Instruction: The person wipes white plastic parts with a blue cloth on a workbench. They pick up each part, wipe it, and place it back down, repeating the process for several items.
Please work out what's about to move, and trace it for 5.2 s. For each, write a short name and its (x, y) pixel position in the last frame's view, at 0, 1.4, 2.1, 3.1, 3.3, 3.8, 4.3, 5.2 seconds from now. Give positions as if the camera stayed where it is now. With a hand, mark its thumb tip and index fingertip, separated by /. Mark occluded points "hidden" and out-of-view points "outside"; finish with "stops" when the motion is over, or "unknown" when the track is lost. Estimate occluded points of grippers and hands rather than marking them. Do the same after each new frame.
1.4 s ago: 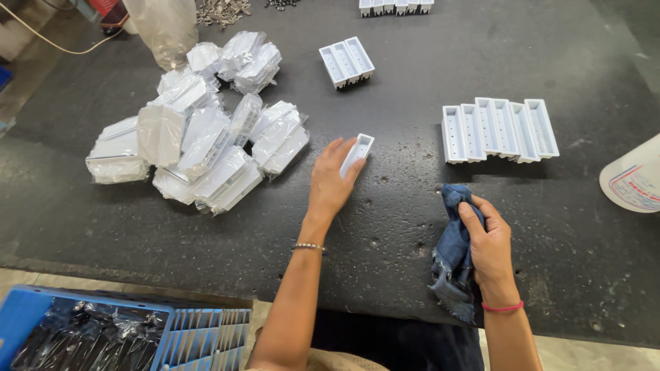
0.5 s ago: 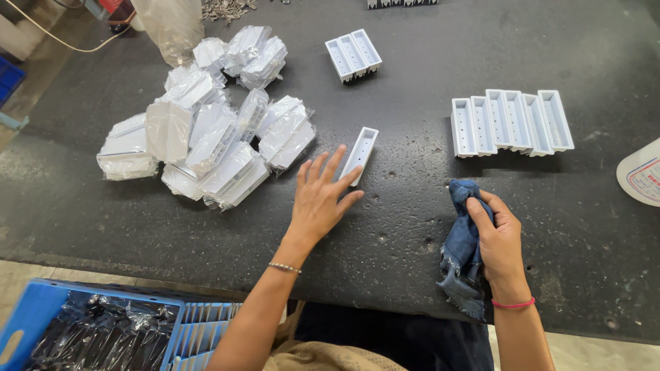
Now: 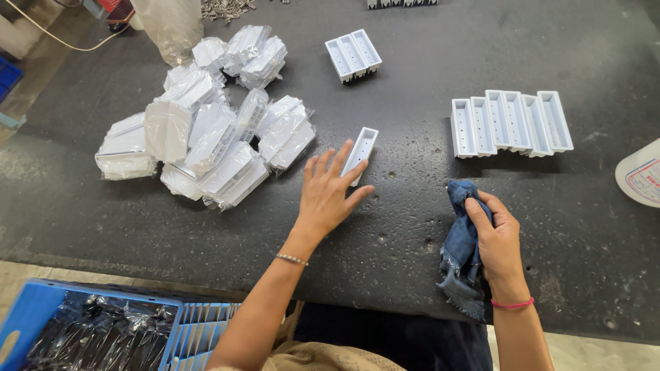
blue denim cloth: (462, 248) (405, 159) (366, 152) (366, 147) (365, 145) (368, 140) (379, 129) (407, 163)
white plastic recessed handle: (360, 155) (364, 133) (364, 126) (366, 126) (366, 127) (365, 127) (362, 129) (360, 131)
left hand: (371, 189)/(364, 162) (355, 155)/(346, 138) (356, 147)/(349, 135) (359, 149)/(351, 137) (359, 146)/(351, 136) (359, 147)/(350, 136) (358, 148)/(349, 138) (362, 152)/(348, 138)
right hand: (469, 202)/(465, 191) (407, 123)/(407, 115) (363, 151)/(358, 135) (369, 155)/(358, 135) (371, 155)/(359, 134) (372, 156)/(361, 135) (383, 143)/(371, 122) (400, 133)/(400, 116)

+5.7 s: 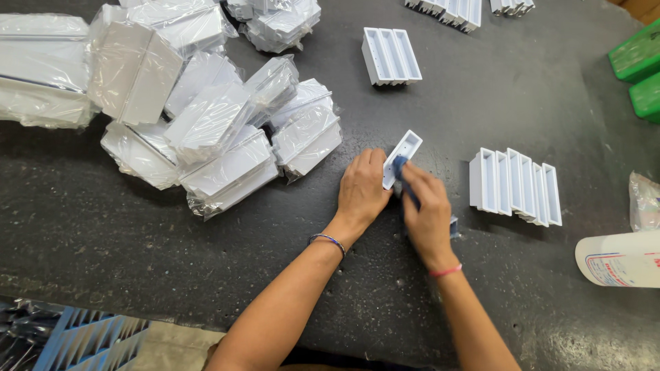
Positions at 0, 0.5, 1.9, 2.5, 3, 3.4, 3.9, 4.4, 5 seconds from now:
blue denim cloth: (405, 183) (393, 189) (408, 173) (448, 222) (391, 197) (422, 159) (393, 201) (432, 199) (385, 180)
left hand: (389, 177)/(383, 164) (385, 177)/(382, 164) (388, 180)/(381, 165) (388, 178)/(381, 166) (384, 176)/(382, 166) (386, 180)/(380, 167) (382, 175)/(380, 167) (389, 186)/(378, 156) (383, 183)/(373, 132)
right hand: (405, 193)/(401, 169) (403, 203)/(397, 176) (409, 189)/(407, 160) (409, 190)/(407, 159) (395, 214)/(389, 185) (425, 171)/(422, 143) (394, 214)/(389, 186) (437, 168)/(436, 149) (397, 189)/(384, 168)

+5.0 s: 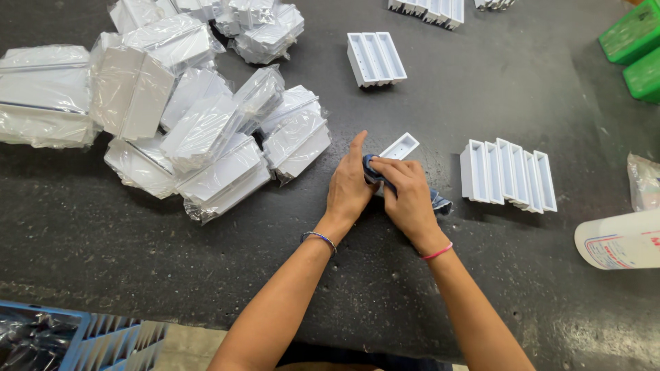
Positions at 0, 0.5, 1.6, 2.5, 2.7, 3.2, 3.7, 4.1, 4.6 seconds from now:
blue denim cloth: (374, 175) (409, 216) (433, 202) (412, 206) stops
white plastic recessed handle: (394, 155) (396, 158) (396, 150) (375, 60) (372, 55) (363, 55) stops
left hand: (375, 180)/(361, 131) (377, 182)/(361, 131) (370, 167)/(359, 145) (370, 81)/(355, 45) (403, 75)/(381, 41) (407, 81)/(393, 51) (404, 81)/(388, 53) (407, 84)/(392, 55) (402, 87)/(392, 58)
right hand: (387, 183)/(373, 164) (408, 197)/(395, 178) (448, 168)/(450, 152) (417, 168)/(414, 151) (417, 169)/(414, 152) (417, 170)/(413, 154) stops

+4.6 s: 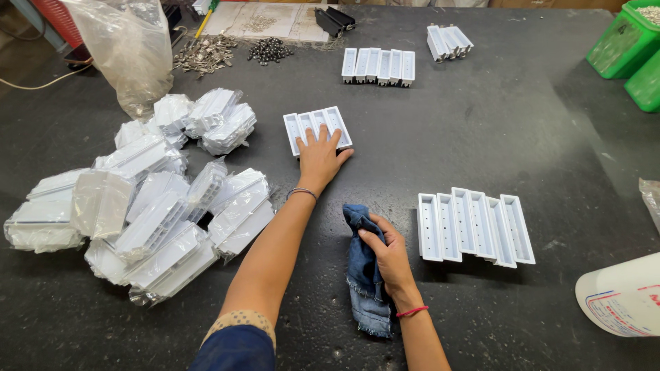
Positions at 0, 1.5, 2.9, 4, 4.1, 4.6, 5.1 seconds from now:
blue denim cloth: (365, 271) (365, 290) (358, 281) stops
white plastic recessed handle: (293, 134) (333, 122) (372, 96) (371, 87) (371, 87) (371, 87) (368, 97)
white plastic recessed handle: (307, 129) (386, 90) (387, 97) (381, 93) stops
white plastic recessed handle: (322, 127) (398, 92) (395, 97) stops
white plastic recessed handle: (338, 127) (412, 93) stops
left hand: (354, 150)/(339, 126) (434, 114)/(417, 89) (382, 95)/(372, 83) (388, 111)/(385, 104) (388, 111)/(385, 104) (406, 113)/(391, 92) (380, 117)/(366, 105)
right hand: (362, 233)/(358, 217) (356, 240)/(352, 223) (350, 238)/(346, 222) stops

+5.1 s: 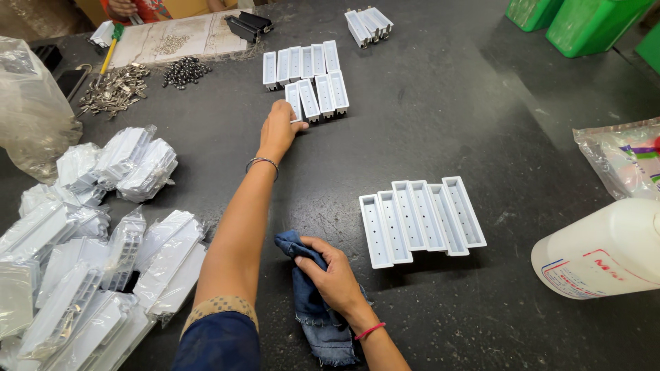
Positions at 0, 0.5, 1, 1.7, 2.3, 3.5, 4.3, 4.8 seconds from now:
blue denim cloth: (317, 304) (316, 305) (318, 303) (331, 284) (340, 279) (285, 236) (270, 337) (241, 238)
white plastic recessed handle: (375, 231) (375, 231) (374, 232) (230, 248) (241, 246) (238, 253) (202, 254) (212, 264)
left hand: (311, 121)/(292, 112) (311, 117)/(298, 103) (372, 212)/(352, 218) (234, 221)/(254, 211) (266, 214)/(279, 197) (268, 210)/(282, 199) (237, 216)/(242, 201) (247, 216)/(255, 200)
right hand: (297, 260)/(292, 243) (297, 260)/(292, 242) (299, 257)/(297, 240) (316, 245)/(311, 229) (337, 238)/(338, 219) (287, 230)/(269, 213) (265, 293)/(262, 273) (248, 249)/(234, 228)

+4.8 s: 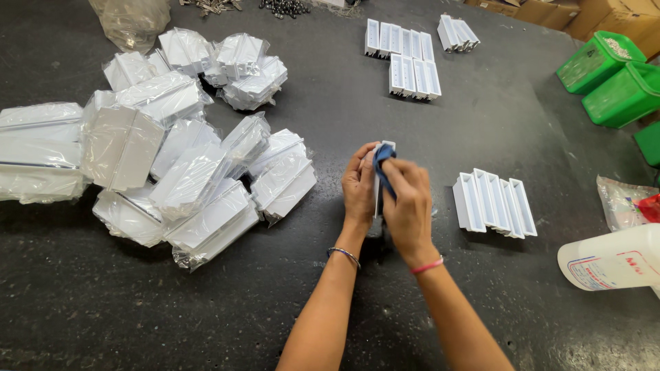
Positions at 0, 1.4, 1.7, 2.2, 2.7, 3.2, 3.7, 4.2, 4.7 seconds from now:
blue denim cloth: (384, 170) (399, 188) (383, 184) (400, 254) (406, 258) (372, 200) (380, 186) (371, 197) (367, 215)
left hand: (371, 156)/(377, 144) (367, 152)/(385, 138) (361, 155)/(379, 141) (358, 152)/(375, 139) (367, 154)/(384, 149) (371, 158)/(381, 152) (374, 166)/(380, 157) (371, 160)/(381, 155) (369, 160)/(380, 155)
right hand: (384, 182)/(383, 159) (403, 167)/(404, 146) (385, 194)/(381, 172) (403, 255)/(395, 234) (410, 238)/(407, 220) (381, 200)/(375, 174) (383, 196)/(377, 171) (381, 201)/(373, 176) (381, 232)/(370, 211)

